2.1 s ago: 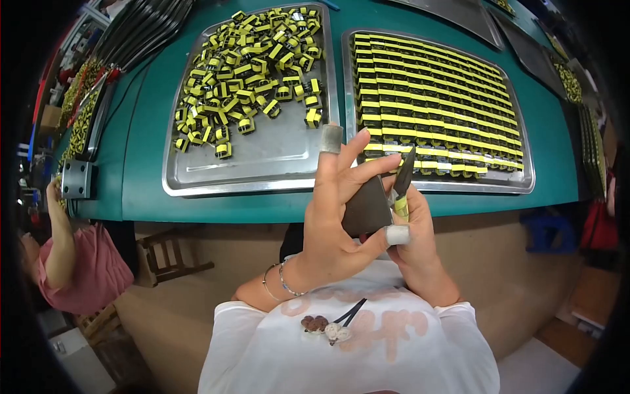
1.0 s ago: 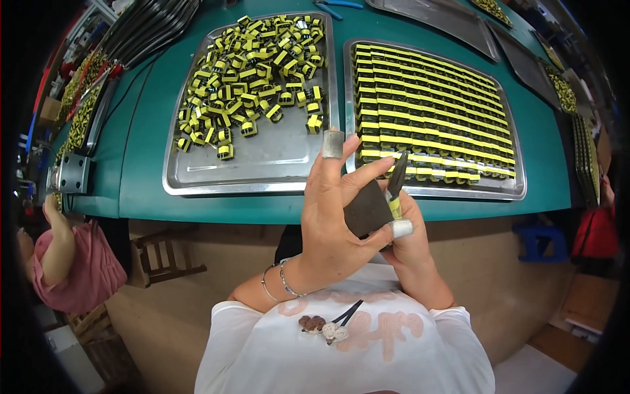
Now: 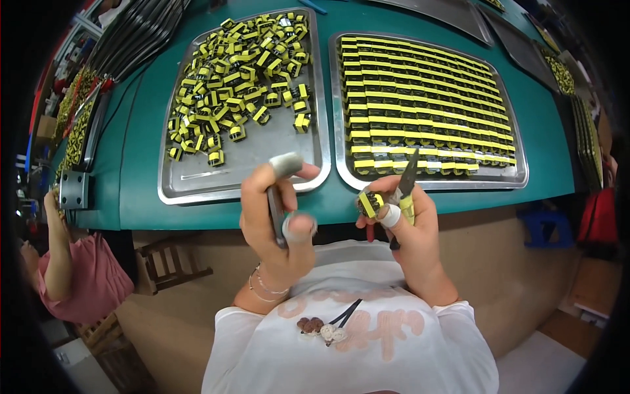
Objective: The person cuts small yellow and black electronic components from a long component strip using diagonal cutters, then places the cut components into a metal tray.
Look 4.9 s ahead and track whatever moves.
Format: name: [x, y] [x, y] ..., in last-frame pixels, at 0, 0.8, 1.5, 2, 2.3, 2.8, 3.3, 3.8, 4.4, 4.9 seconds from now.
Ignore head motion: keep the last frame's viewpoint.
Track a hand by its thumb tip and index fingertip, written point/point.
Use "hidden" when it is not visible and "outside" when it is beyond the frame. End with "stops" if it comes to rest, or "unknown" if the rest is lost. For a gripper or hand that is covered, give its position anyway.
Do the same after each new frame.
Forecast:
pliers with yellow-taped handles: [406, 195] [384, 208] [405, 224] [392, 209] [395, 215] [393, 222] [393, 243] [447, 218] [382, 231] [379, 241]
dark square metal plate: [277, 215] [313, 213] [313, 216] [319, 227] [320, 231] [323, 241] [322, 246] [290, 240] [312, 239] [314, 248]
yellow and black component: [369, 204] [346, 198] [340, 199] [346, 216] [348, 224] [348, 232] [347, 250] [318, 243] [337, 244] [338, 254]
left hand: [325, 217]/[293, 165] [350, 210]/[346, 182] [349, 209]/[335, 182] [349, 227]/[343, 195] [354, 242]/[354, 208] [357, 250]/[358, 218] [356, 268]/[360, 245] [324, 251]/[327, 233] [345, 254]/[348, 234] [345, 266]/[347, 246]
right hand: [377, 207]/[371, 186] [368, 221]/[355, 201] [389, 233]/[392, 211] [407, 207]/[403, 190] [411, 209]/[408, 193] [415, 214]/[406, 197] [420, 225]/[413, 216] [458, 207]/[459, 191] [399, 222]/[394, 209] [397, 225]/[394, 218]

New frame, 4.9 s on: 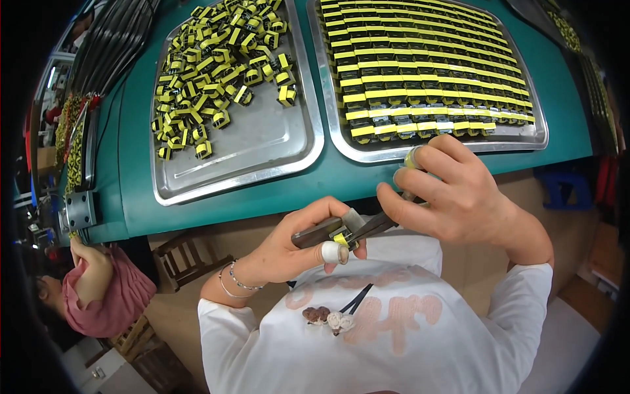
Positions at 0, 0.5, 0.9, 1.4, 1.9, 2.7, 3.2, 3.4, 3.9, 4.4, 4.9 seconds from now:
pliers with yellow-taped handles: [388, 220] [393, 229] [395, 237] [398, 243] [395, 238] [393, 245] [391, 240] [393, 246] [404, 291] [448, 198] [401, 202]
dark square metal plate: [316, 233] [320, 241] [325, 248] [331, 252] [327, 248] [329, 254] [332, 252] [333, 257] [305, 251] [315, 224] [325, 218]
yellow and black component: [343, 238] [343, 244] [346, 250] [351, 255] [351, 253] [349, 257] [352, 257] [352, 260] [337, 247] [354, 220] [364, 220]
left hand: [351, 251]/[353, 228] [352, 255]/[356, 239] [355, 265]/[359, 251] [360, 270]/[364, 258] [359, 267]/[362, 248] [358, 271]/[364, 260] [360, 269]/[362, 251] [361, 275]/[362, 259] [343, 264]/[333, 228] [361, 236]/[350, 193] [369, 236]/[351, 182]
right hand: [408, 199]/[403, 192] [419, 210]/[414, 204] [419, 218]/[418, 211] [418, 223]/[418, 220] [414, 229]/[406, 216] [410, 232]/[409, 224] [411, 228]/[407, 220] [415, 230]/[414, 224] [407, 290]/[413, 261] [444, 214]/[421, 216] [372, 232]/[358, 201]

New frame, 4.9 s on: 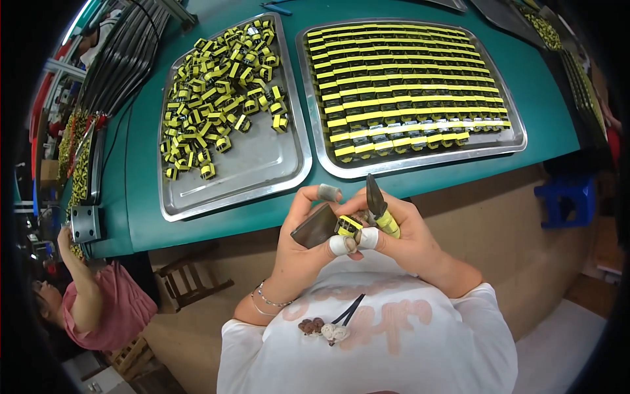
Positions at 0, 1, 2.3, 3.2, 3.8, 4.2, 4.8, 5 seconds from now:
pliers with yellow-taped handles: [380, 209] [377, 213] [372, 218] [370, 212] [354, 211] [361, 207] [385, 189] [380, 184]
dark square metal plate: [314, 227] [309, 228] hidden [313, 202] [310, 202] [310, 205] [331, 209] [335, 210]
yellow and black component: [348, 228] [345, 227] [336, 202] [334, 203] [326, 204] [329, 203] hidden hidden
right hand: [356, 236]/[342, 212] [353, 236]/[339, 215] [352, 221]/[337, 192] [352, 219]/[335, 193] [352, 216]/[329, 193] [351, 211]/[334, 194] [357, 214]/[349, 189] [357, 212]/[350, 186]

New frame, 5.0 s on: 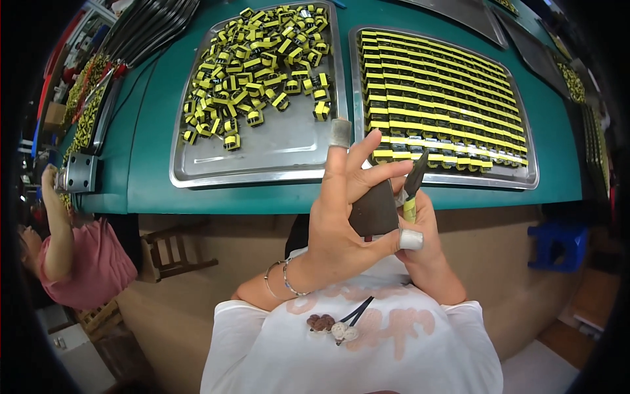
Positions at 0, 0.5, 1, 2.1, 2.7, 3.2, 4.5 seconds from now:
pliers with yellow-taped handles: [411, 192] [410, 190] [397, 239] [497, 178] [522, 181] [408, 169] [401, 178]
dark square metal plate: [373, 209] [372, 207] [382, 200] [297, 143] [288, 139] [315, 158] [318, 179]
yellow and black component: [322, 110] [322, 110] [322, 110] [310, 122] [316, 130] [354, 142] [355, 160]
left hand: [417, 239]/[335, 125] [414, 227]/[353, 135] [359, 166]/[405, 161] [302, 137]/[311, 112] [319, 137]/[308, 109] [357, 151]/[349, 122] [363, 180]/[346, 150]
right hand: [384, 215]/[381, 188] [382, 213]/[380, 186] [399, 220]/[385, 206] [500, 188]/[502, 166] [506, 185]/[504, 174] [414, 184]/[414, 157] [407, 193]/[408, 167]

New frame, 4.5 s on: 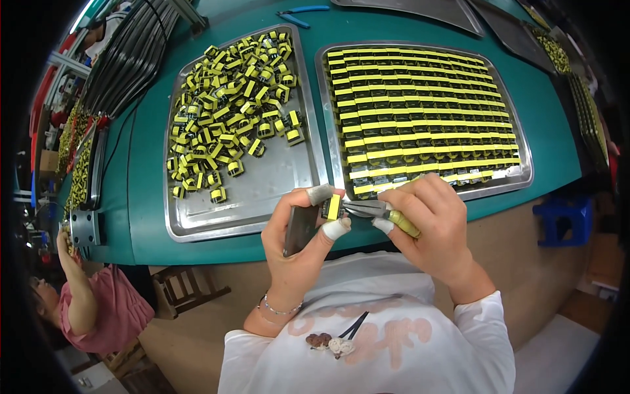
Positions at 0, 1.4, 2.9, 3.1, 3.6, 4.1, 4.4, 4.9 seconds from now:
pliers with yellow-taped handles: [384, 211] [391, 211] [391, 236] [400, 224] [396, 211] [397, 245] [376, 266] [524, 202]
dark square metal plate: [300, 230] [304, 216] [346, 226] [349, 242] [352, 237] [353, 215] hidden hidden
yellow and black component: [333, 207] [357, 222] [361, 228] [362, 229] [364, 231] [366, 234] [435, 213] [511, 183]
left hand: [344, 224]/[323, 196] [241, 206]/[309, 163] [362, 237]/[340, 143] [392, 269]/[312, 159] [407, 279]/[305, 161] [355, 230]/[348, 160] [366, 228]/[380, 207] [204, 204]/[196, 186]
right hand: [393, 223]/[389, 201] [362, 239]/[361, 206] [371, 243]/[358, 223] [372, 246]/[362, 223] [371, 242]/[364, 212] [372, 248]/[366, 219] [373, 248]/[364, 239] [507, 200]/[521, 180]

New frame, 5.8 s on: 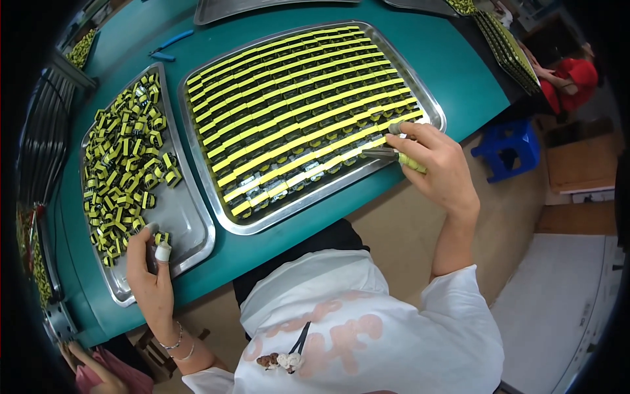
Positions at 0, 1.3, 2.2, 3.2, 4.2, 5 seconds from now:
pliers with yellow-taped handles: [396, 156] [401, 145] [292, 236] [292, 232] [289, 229] [284, 240]
dark square metal plate: [152, 256] hidden [212, 259] [209, 265] [214, 268] [195, 259]
yellow and black component: [162, 239] [179, 253] [233, 244] [231, 241] [232, 240] [256, 251]
left hand: [158, 247]/[148, 231] [168, 259]/[169, 228] [245, 254]/[232, 220] [245, 250]/[225, 222] [245, 247]/[223, 226] [160, 264]/[190, 214]
right hand: [411, 161]/[394, 138] [421, 146]/[414, 154] [298, 253]/[287, 226] [305, 241]/[286, 221] [300, 238]/[286, 218] [272, 262]/[254, 230]

